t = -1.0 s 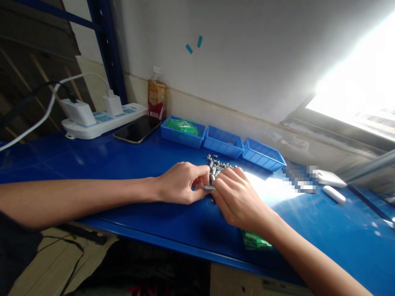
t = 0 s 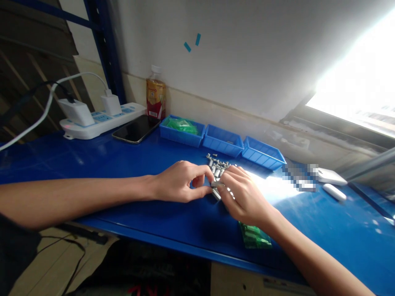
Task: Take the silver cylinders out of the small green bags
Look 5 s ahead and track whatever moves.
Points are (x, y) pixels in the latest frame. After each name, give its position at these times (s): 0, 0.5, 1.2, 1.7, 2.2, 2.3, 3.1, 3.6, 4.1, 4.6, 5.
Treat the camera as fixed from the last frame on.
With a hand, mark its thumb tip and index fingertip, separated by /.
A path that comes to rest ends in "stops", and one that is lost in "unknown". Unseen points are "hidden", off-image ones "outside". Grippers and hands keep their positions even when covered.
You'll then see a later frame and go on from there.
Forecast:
silver cylinder: (216, 184) (216, 182) (218, 182) (218, 183) (218, 180) (219, 181) (221, 189) (219, 188) (219, 191) stops
right hand: (218, 186)/(225, 197) (217, 188)/(216, 184) (223, 187)/(219, 183) (222, 185)/(218, 186) (221, 187)/(219, 178) (223, 187)/(221, 179) (222, 193)/(219, 191) (224, 186)/(219, 188) (226, 188)/(219, 195) (219, 196)/(217, 190) (223, 196)/(216, 194)

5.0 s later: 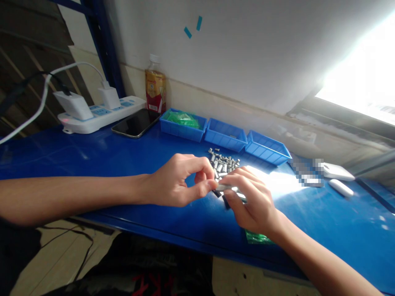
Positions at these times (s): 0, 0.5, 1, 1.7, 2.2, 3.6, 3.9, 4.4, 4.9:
silver cylinder: (223, 187) (223, 188) (224, 189) (224, 186) (225, 187) (222, 185) (222, 184) (221, 173) (239, 152)
left hand: (214, 184)/(210, 186) (215, 192)/(215, 186) (215, 192)/(215, 186) (216, 186)/(212, 184) (216, 186)/(213, 183) (213, 189)/(217, 185) (213, 188)/(216, 185) (211, 177)/(213, 176) (204, 177)/(208, 174)
right hand: (225, 191)/(219, 189) (229, 189)/(220, 192) (226, 194)/(218, 191) (222, 193)/(217, 186) (223, 193)/(218, 187) (227, 172)/(227, 205) (226, 171)/(224, 205) (222, 179)/(219, 174) (242, 152)/(242, 151)

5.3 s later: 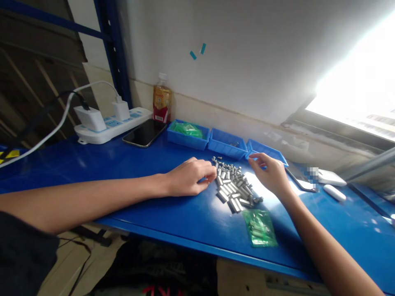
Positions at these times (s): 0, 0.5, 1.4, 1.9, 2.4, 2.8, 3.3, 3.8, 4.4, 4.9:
left hand: (208, 182)/(208, 185) (207, 183)/(209, 185) (219, 186)/(213, 186) (221, 189)/(213, 184) (221, 180)/(211, 176) (221, 184)/(211, 177) (219, 183)/(219, 176) (220, 183)/(218, 177) (221, 182)/(217, 177) (217, 187)/(219, 176)
right hand: (249, 158)/(248, 157) (221, 185)/(220, 184) (222, 182)/(222, 182) (221, 182)/(221, 182) (227, 181)/(225, 181) (227, 181)/(226, 181) (225, 183)/(225, 182) (224, 185)/(224, 181) (222, 186)/(225, 179) (226, 185)/(225, 180)

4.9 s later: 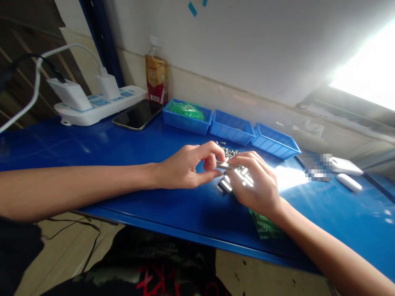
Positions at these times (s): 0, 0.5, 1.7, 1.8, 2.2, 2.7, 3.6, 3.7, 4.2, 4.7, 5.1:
left hand: (219, 175)/(222, 162) (221, 173)/(220, 164) (221, 179)/(225, 173) (221, 179)/(225, 173) (220, 179)/(224, 172) (220, 177)/(223, 171) (219, 172)/(219, 166) (219, 172)/(218, 167) (220, 174)/(218, 165) (220, 171)/(217, 168) (220, 175)/(219, 165)
right hand: (230, 172)/(229, 167) (227, 175)/(227, 165) (223, 175)/(222, 170) (224, 175)/(221, 170) (225, 175)/(221, 171) (225, 174)/(225, 170) (224, 175)/(223, 169) (221, 176)/(224, 168) (223, 173)/(222, 173) stops

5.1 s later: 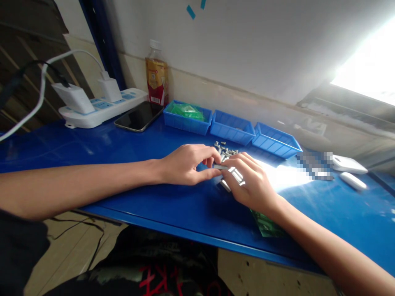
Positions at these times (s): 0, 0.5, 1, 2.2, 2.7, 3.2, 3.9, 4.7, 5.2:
silver cylinder: (220, 167) (223, 167) (221, 165) (240, 128) stops
left hand: (219, 175)/(219, 165) (220, 168)/(216, 167) (220, 171)/(221, 159) (220, 153)/(222, 149) (222, 155)/(224, 149) (220, 170)/(223, 163) (220, 162)/(218, 166) (221, 167)/(220, 163) (220, 162)/(218, 162)
right hand: (225, 172)/(221, 170) (221, 174)/(221, 166) (227, 168)/(224, 170) (227, 157)/(226, 150) (220, 163)/(219, 161) (225, 160)/(226, 169) (225, 163)/(223, 163) (227, 158)/(228, 169) (226, 161)/(224, 163)

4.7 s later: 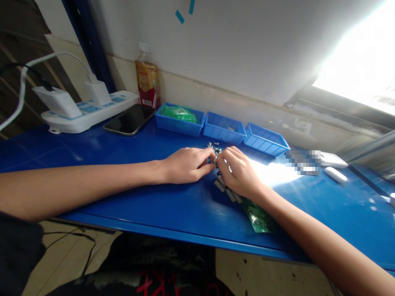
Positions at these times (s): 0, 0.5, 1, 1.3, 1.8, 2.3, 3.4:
right hand: (219, 159)/(221, 169) (218, 161)/(217, 164) (217, 163)/(216, 164) (217, 161)/(221, 170) (217, 163)/(216, 160) stops

